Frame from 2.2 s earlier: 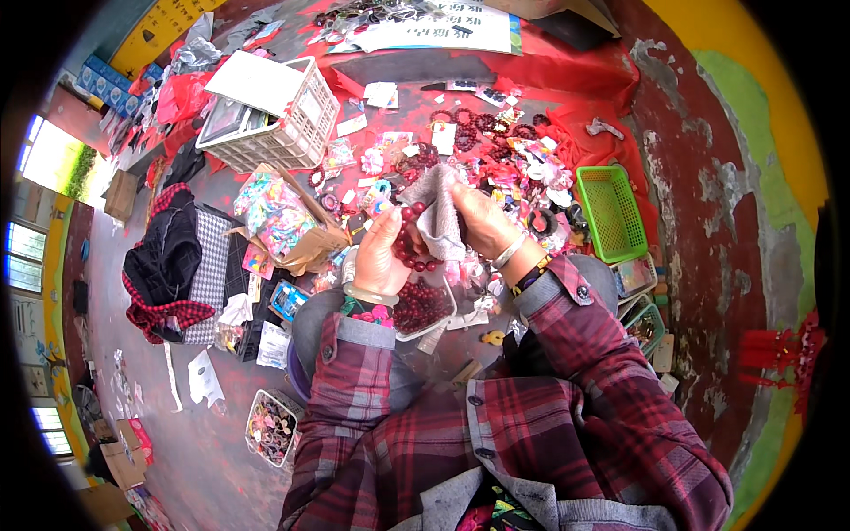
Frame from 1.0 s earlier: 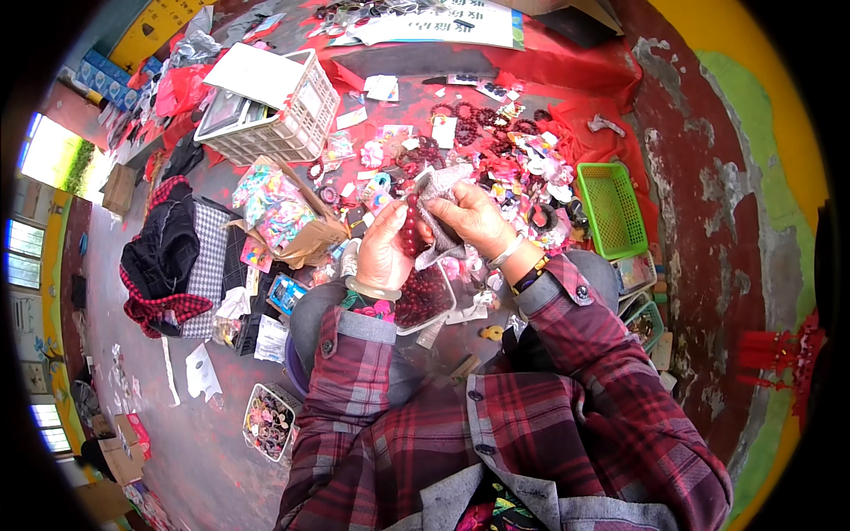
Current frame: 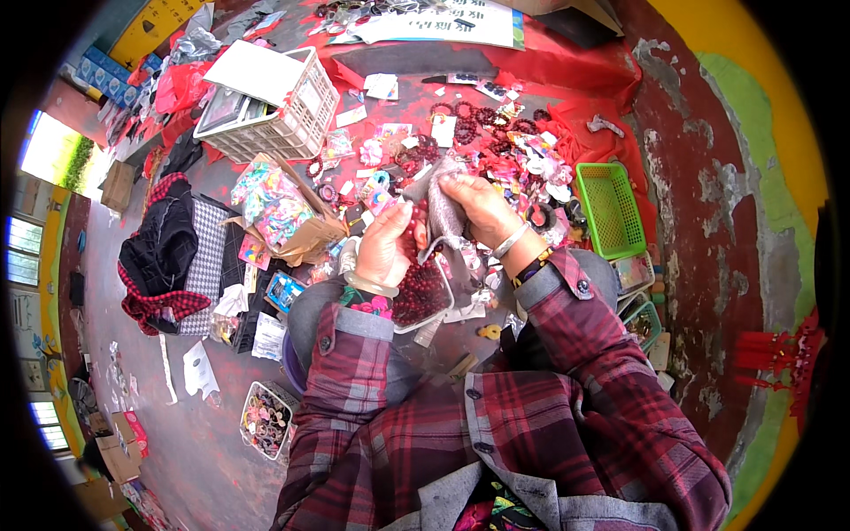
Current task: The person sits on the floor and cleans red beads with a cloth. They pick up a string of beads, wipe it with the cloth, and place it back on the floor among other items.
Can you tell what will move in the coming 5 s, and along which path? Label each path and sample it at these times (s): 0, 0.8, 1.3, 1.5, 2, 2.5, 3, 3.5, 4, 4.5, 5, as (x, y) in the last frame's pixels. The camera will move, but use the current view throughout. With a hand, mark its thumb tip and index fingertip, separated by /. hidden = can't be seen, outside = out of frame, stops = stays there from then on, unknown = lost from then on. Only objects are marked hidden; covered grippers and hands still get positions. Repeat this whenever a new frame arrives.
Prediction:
red bead string: (414, 231) (412, 240) (404, 232) (412, 228) (411, 226) (414, 223) (411, 222) (429, 243) (406, 216) (409, 221) (416, 232)
gray cloth: (445, 210) (446, 222) (440, 219) (442, 221) (451, 190) (488, 163) (464, 194) (460, 201) (454, 194) (444, 204) (443, 204)
left hand: (402, 204)/(416, 211) (406, 208)/(417, 219) (392, 203)/(411, 206) (403, 207)/(416, 208) (389, 202)/(415, 208) (381, 207)/(405, 199) (386, 207)/(407, 192) (423, 219)/(436, 213) (386, 202)/(401, 194) (400, 205)/(407, 195) (413, 209)/(422, 202)
right hand: (446, 178)/(433, 186) (432, 196)/(426, 204) (426, 206)/(423, 208) (431, 201)/(430, 205) (468, 154)/(448, 171) (497, 133)/(472, 136) (426, 188)/(418, 188) (447, 184)/(433, 187) (467, 158)/(442, 156) (440, 193)/(423, 188) (442, 196)/(427, 190)

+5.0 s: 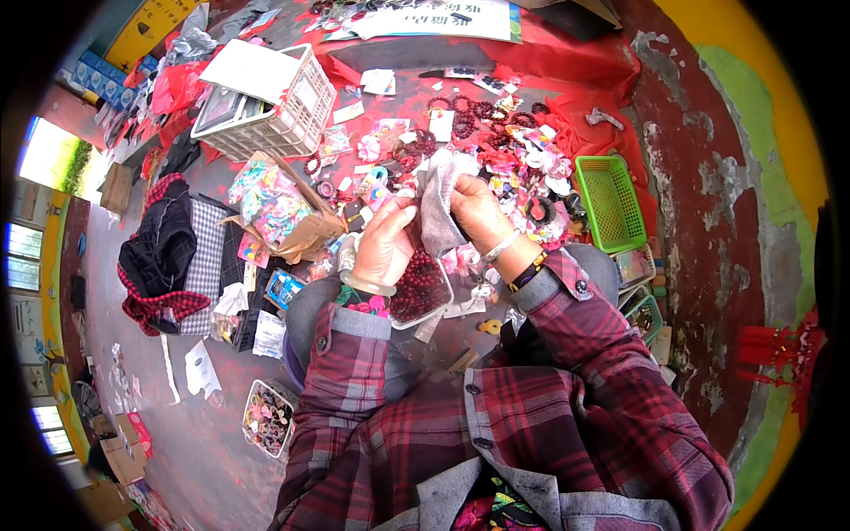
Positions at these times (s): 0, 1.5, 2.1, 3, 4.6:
red bead string: (413, 228) (420, 240) (396, 216) (415, 234) (411, 222)
left hand: (409, 204)/(418, 197) (420, 216)/(430, 212) (354, 206)/(376, 203) (406, 210)/(423, 222) (386, 201)/(406, 192)
right hand: (439, 191)/(423, 186) (438, 189)/(428, 178) (453, 167)/(431, 163) (430, 202)/(422, 209) (430, 190)/(420, 191)

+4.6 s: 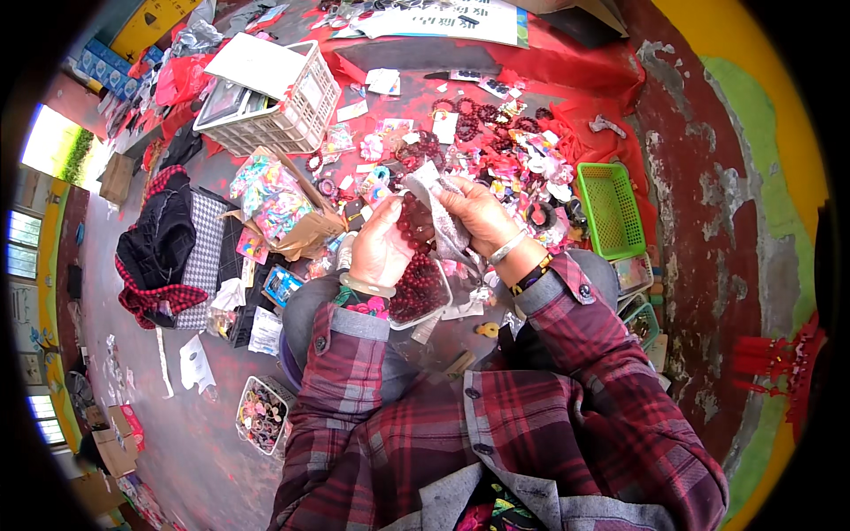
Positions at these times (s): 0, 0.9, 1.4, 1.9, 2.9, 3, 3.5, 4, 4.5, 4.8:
red bead string: (414, 223) (397, 211) (374, 210) (379, 269) (447, 291) (432, 291) (407, 276) hidden hidden hidden
gray cloth: (442, 212) (448, 198) (469, 210) (507, 227) (492, 307) (482, 302) (441, 329) (427, 341) (435, 337) (408, 303)
left hand: (391, 201)/(411, 192) (374, 196)/(403, 197) (330, 203)/(364, 194) (326, 257)/(362, 255) (387, 291)/(414, 272) (391, 283)/(420, 263) (398, 283)/(429, 254) (374, 284)/(409, 244) (363, 285)/(402, 248) (362, 284)/(391, 251)
right hand: (435, 191)/(425, 192) (471, 153)/(443, 160) (494, 155)/(489, 175) (524, 196)/(515, 177) (450, 305)/(454, 280) (444, 305)/(437, 281) (422, 304)/(419, 253) (408, 314)/(400, 265) (402, 301)/(396, 252) (383, 331)/(367, 288)

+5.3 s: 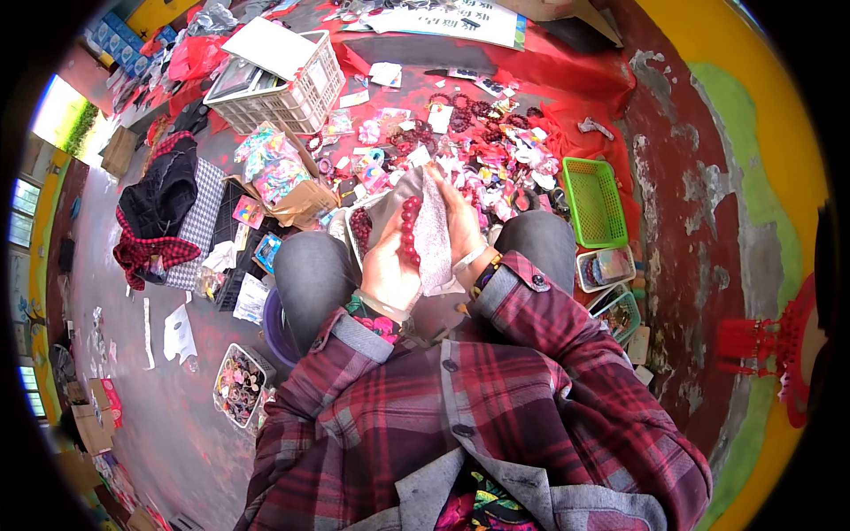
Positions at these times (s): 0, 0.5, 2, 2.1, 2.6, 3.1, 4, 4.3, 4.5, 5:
red bead string: (410, 234) (427, 258) (386, 241) (393, 242) (407, 261) (377, 238) (402, 261) (385, 237) (389, 239) (402, 257)
gray cloth: (430, 232) (400, 225) (421, 260) (425, 256) (431, 254) (418, 250) (431, 246) (430, 242) (426, 248) (432, 249)
left hand: (401, 222)/(415, 201) (428, 245)/(422, 224) (370, 221)/(383, 235) (371, 217)/(388, 224) (391, 225)/(408, 243) (352, 211)/(373, 215) (388, 225)/(396, 230) (349, 216)/(362, 216) (366, 221)/(379, 219) (390, 223)/(403, 235)
right hand: (443, 178)/(421, 170) (427, 207)/(413, 212) (400, 230)/(385, 223) (406, 221)/(394, 210) (415, 211)/(405, 218) (412, 209)/(392, 214) (422, 203)/(412, 216) (431, 191)/(412, 201) (419, 206)/(408, 210) (422, 208)/(414, 221)

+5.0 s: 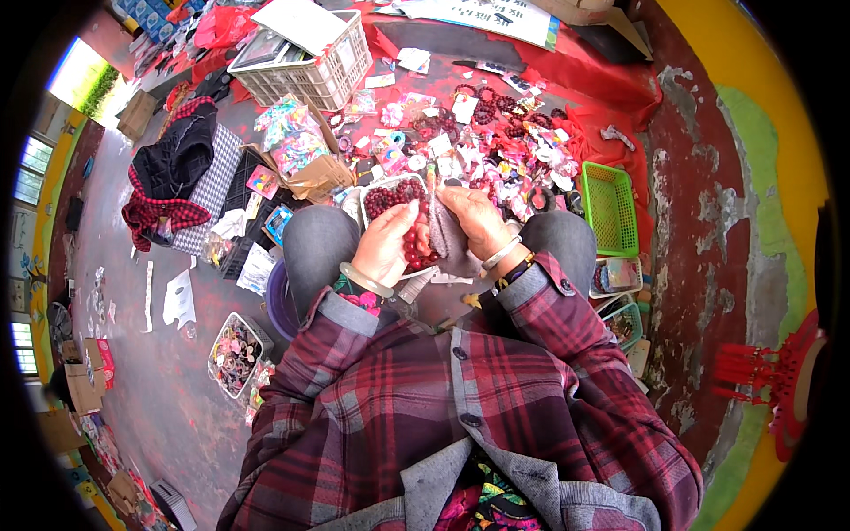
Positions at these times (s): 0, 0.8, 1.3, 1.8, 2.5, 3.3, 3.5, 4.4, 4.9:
red bead string: (417, 239) (409, 236) (373, 224) (383, 217) (437, 227) (453, 237) (413, 213) (429, 241) (422, 240)
gray cloth: (448, 235) (449, 243) (461, 188) (454, 250) (466, 191) (498, 199) (482, 208) (477, 224) (472, 225)
left hand: (409, 203)/(421, 217) (407, 206)/(422, 223) (352, 191)/(371, 203) (355, 190)/(374, 202) (455, 239)/(446, 222) (447, 208)/(461, 216) (380, 189)/(402, 195) (419, 207)/(438, 221) (412, 205)/(427, 221)
right hand: (442, 192)/(433, 205) (434, 199)/(428, 215) (528, 151)/(487, 142) (495, 190)/(466, 179) (501, 163)/(484, 146) (456, 208)/(457, 185) (460, 212)/(464, 205) (444, 193)/(437, 208) (429, 221)/(422, 202)

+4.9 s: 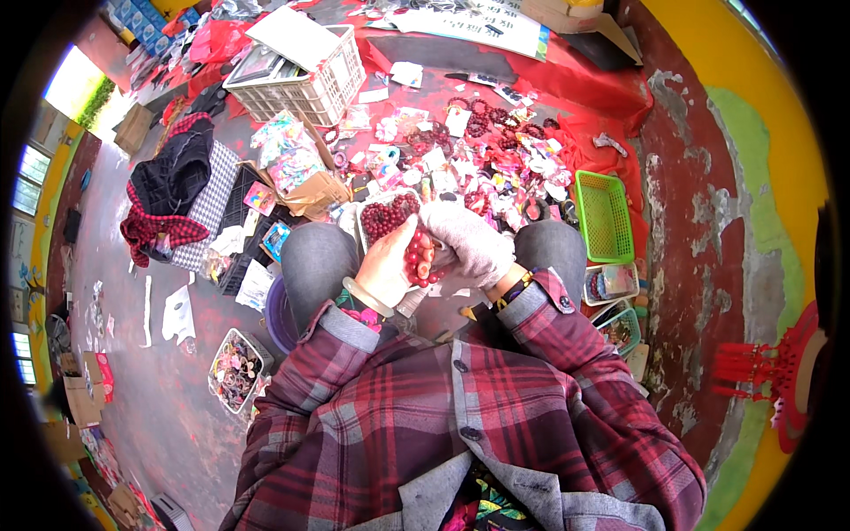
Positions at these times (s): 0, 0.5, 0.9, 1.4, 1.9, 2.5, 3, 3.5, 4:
left hand: (409, 222)/(424, 237) (402, 226)/(415, 236) (414, 231)/(426, 246) (411, 233)/(425, 241) (422, 235)/(434, 245) (395, 225)/(410, 232) (405, 230)/(425, 233) (419, 235)/(429, 239) (401, 227)/(417, 233)
right hand: (426, 237)/(418, 219) (444, 267)/(432, 214) (434, 228)/(425, 231) (441, 269)/(432, 238) (431, 256)/(423, 233) (446, 257)/(433, 231) (442, 274)/(436, 224) (442, 244)/(437, 226) (435, 235)/(428, 221)

